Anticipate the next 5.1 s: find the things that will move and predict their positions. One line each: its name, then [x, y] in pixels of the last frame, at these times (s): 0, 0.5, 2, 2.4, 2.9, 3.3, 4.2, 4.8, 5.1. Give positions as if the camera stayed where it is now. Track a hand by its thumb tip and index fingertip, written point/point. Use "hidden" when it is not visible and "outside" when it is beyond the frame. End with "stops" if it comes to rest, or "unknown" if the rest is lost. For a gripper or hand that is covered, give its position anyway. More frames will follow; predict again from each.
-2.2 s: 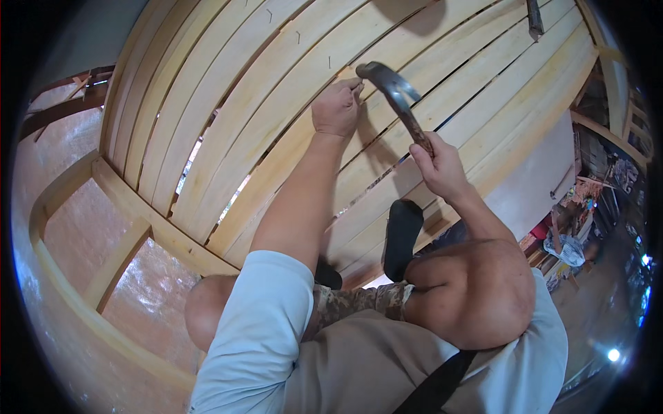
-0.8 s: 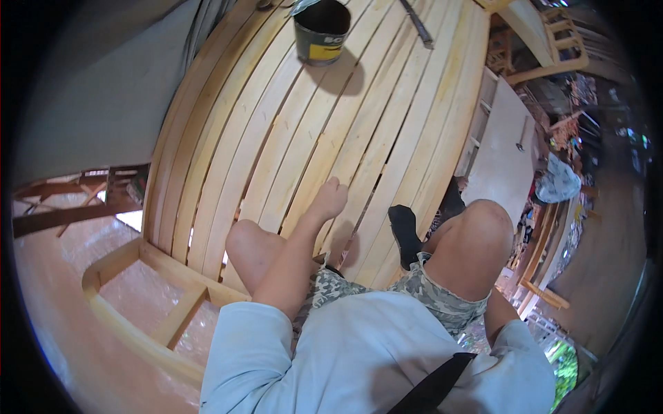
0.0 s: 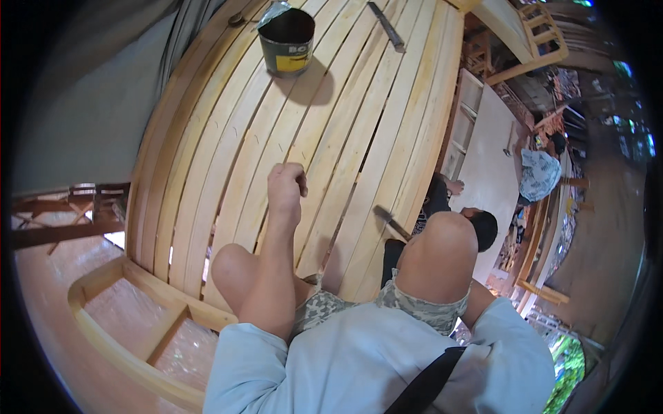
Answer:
claw hammer with wooden handle: [396, 226] [380, 250] [385, 237] [385, 237] [385, 237] [385, 237] [376, 236] [384, 192] [367, 169]
handful of small nails: hidden [372, 203] [365, 184] [340, 188] [366, 169] hidden hidden hidden hidden
small thin nail: hidden hidden hidden [380, 165] [380, 181] [379, 196] [313, 152] [323, 157] [322, 157]
left hand: [300, 165]/[299, 169] [369, 181]/[368, 181] [363, 152]/[372, 174] [347, 160]/[336, 175] [374, 159]/[370, 159] [379, 196]/[370, 194] [318, 155]/[318, 153] [323, 160]/[323, 157] [321, 160]/[321, 157]
right hand: [410, 273]/[415, 265] [402, 245]/[399, 235] [374, 175]/[364, 171] [390, 153]/[382, 154] [389, 175]/[382, 176] [382, 199]/[380, 201] [400, 235]/[398, 221] [394, 217]/[397, 213] [385, 197]/[388, 196]

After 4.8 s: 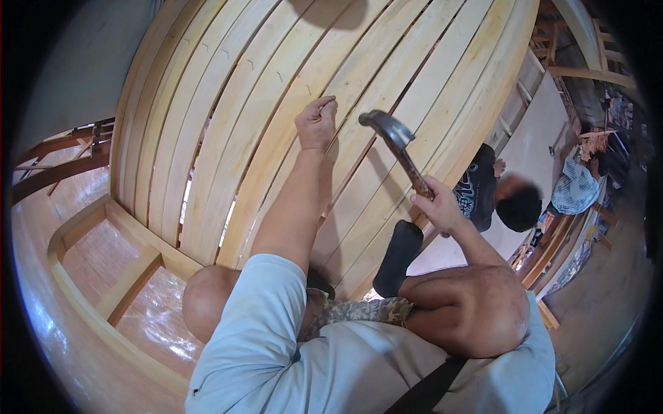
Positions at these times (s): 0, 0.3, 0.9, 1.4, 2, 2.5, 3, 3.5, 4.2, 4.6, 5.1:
claw hammer with wooden handle: [405, 162] [387, 127] [389, 138] [373, 124] [375, 123] [372, 225] [390, 234] stops
handful of small nails: hidden hidden hidden hidden hidden hidden [415, 169] [406, 174] [373, 192] [358, 155] hidden
left hand: [332, 103]/[334, 99] [330, 103]/[331, 99] [338, 108]/[338, 107] [336, 108]/[335, 107] [331, 131]/[321, 133] [310, 143]/[303, 137] [419, 157]/[405, 147] [430, 173]/[424, 163] [368, 185]/[350, 171] [350, 133]/[338, 135] [405, 144]/[398, 140]
right hand: [411, 198]/[416, 192] [405, 169]/[408, 168] [395, 166]/[399, 170] [390, 154]/[397, 159] [382, 154]/[385, 161] [380, 246]/[389, 253] [433, 184]/[439, 165] [441, 233]/[445, 185] [398, 230]/[395, 186] [391, 178]/[393, 151] [415, 128]/[421, 166]

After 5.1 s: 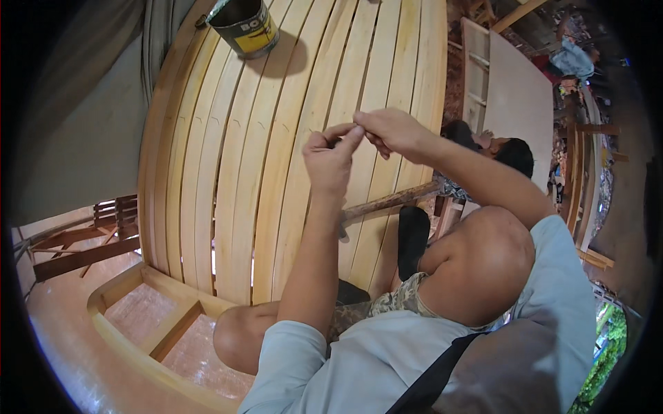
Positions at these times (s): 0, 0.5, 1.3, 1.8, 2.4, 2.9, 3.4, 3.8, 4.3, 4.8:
claw hammer with wooden handle: [381, 204] [370, 215] [381, 148] [381, 144] [374, 138] [386, 138] [392, 166] [402, 168] [405, 172] [413, 165]
small thin nail: [357, 125] [331, 137] [338, 138] [338, 140] [334, 144] [339, 140] stops
small thin nail: hidden hidden hidden hidden hidden hidden hidden hidden [384, 184] [376, 165]
left hand: [358, 131]/[353, 131] [323, 142]/[324, 140] [340, 144]/[339, 148] [343, 144]/[341, 144] [339, 142]/[338, 143] [345, 191]/[342, 191] [372, 177]/[374, 172] [380, 172]/[379, 174] [369, 169]/[375, 168] [381, 170]/[375, 177]
right hand: [358, 115]/[377, 141] [396, 219]/[391, 203] [400, 180]/[403, 175] [395, 170]/[401, 164] [395, 167]/[398, 159] [392, 164]/[395, 162] [378, 180]/[385, 183] [388, 180]/[393, 187] [391, 179]/[392, 186] [403, 175]/[409, 180]

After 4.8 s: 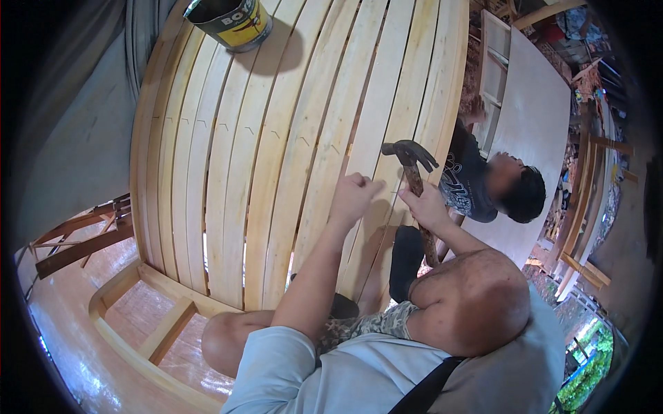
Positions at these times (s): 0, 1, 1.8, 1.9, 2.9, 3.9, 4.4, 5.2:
claw hammer with wooden handle: [414, 182] [419, 175] [408, 182] [415, 180] [398, 167] [378, 220] [387, 222] [390, 237]
small thin nail: [373, 179] [357, 169] [363, 155] [371, 154] hidden hidden hidden hidden
left hand: [378, 185]/[371, 191] [364, 173]/[363, 172] [363, 157]/[363, 158] [367, 157]/[366, 160] [363, 185]/[352, 189] [289, 386]/[299, 371] [327, 400]/[327, 397] [310, 348]/[325, 344]
right hand: [402, 192]/[408, 195] [419, 193]/[415, 188] [414, 205]/[418, 208] [417, 204]/[419, 206] [408, 189]/[415, 195] [408, 228]/[415, 226] [425, 231]/[432, 229] [419, 228]/[428, 227]

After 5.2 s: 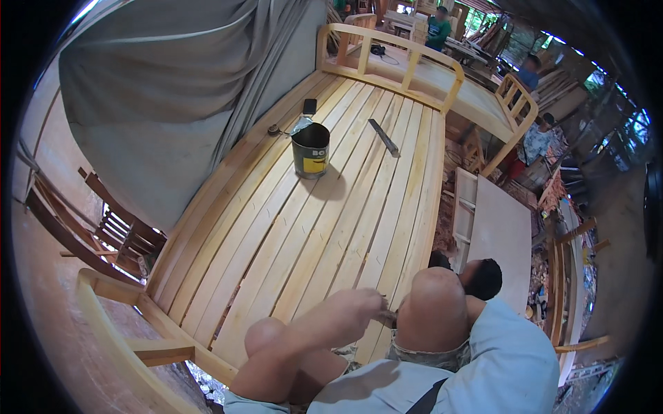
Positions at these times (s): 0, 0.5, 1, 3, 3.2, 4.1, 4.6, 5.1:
claw hammer with wooden handle: [388, 318] [388, 317] [388, 313] [397, 260] [393, 277] [387, 311] [387, 311] [379, 312]
small thin nail: hidden hidden hidden hidden hidden [389, 294] [398, 290] [379, 273]
left hand: [366, 308]/[376, 306] [348, 368]/[336, 352] [330, 349]/[332, 346] [351, 338]/[353, 338] [353, 343]/[360, 335] [385, 288]/[378, 288] [394, 284]/[389, 287] [383, 273]/[383, 271]
right hand: [411, 305]/[417, 308] [401, 293]/[409, 296] [395, 285]/[402, 287] [406, 264]/[410, 275] [402, 293]/[409, 301] [388, 295]/[388, 301] [398, 290]/[395, 296] [394, 318]/[390, 313]

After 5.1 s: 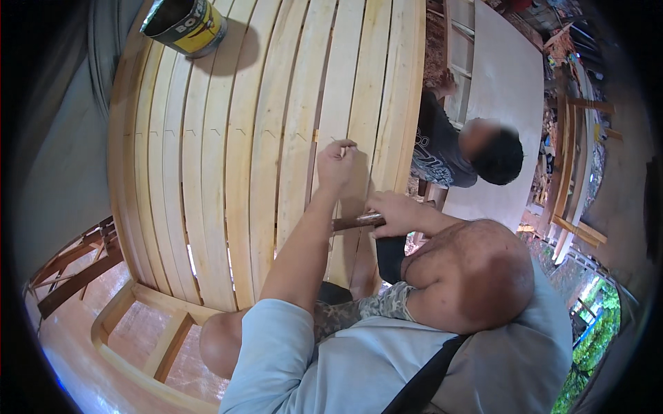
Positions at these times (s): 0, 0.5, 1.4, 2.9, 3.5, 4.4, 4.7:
claw hammer with wooden handle: [357, 221] [429, 198] [417, 166] [402, 157] [355, 194] hidden hidden
small thin nail: [355, 149] [369, 141] [372, 145] [377, 142] hidden hidden hidden
left hand: [361, 151]/[361, 146] [366, 144]/[367, 140] [370, 149]/[368, 150] [297, 155]/[288, 169] [152, 234]/[157, 218] [157, 221]/[162, 204] [143, 227]/[146, 213]
right hand: [382, 218]/[378, 208] [438, 216]/[436, 205] [415, 187]/[419, 184] [410, 176]/[414, 173] [373, 195]/[380, 192] [107, 320]/[100, 312] [183, 399]/[173, 396]

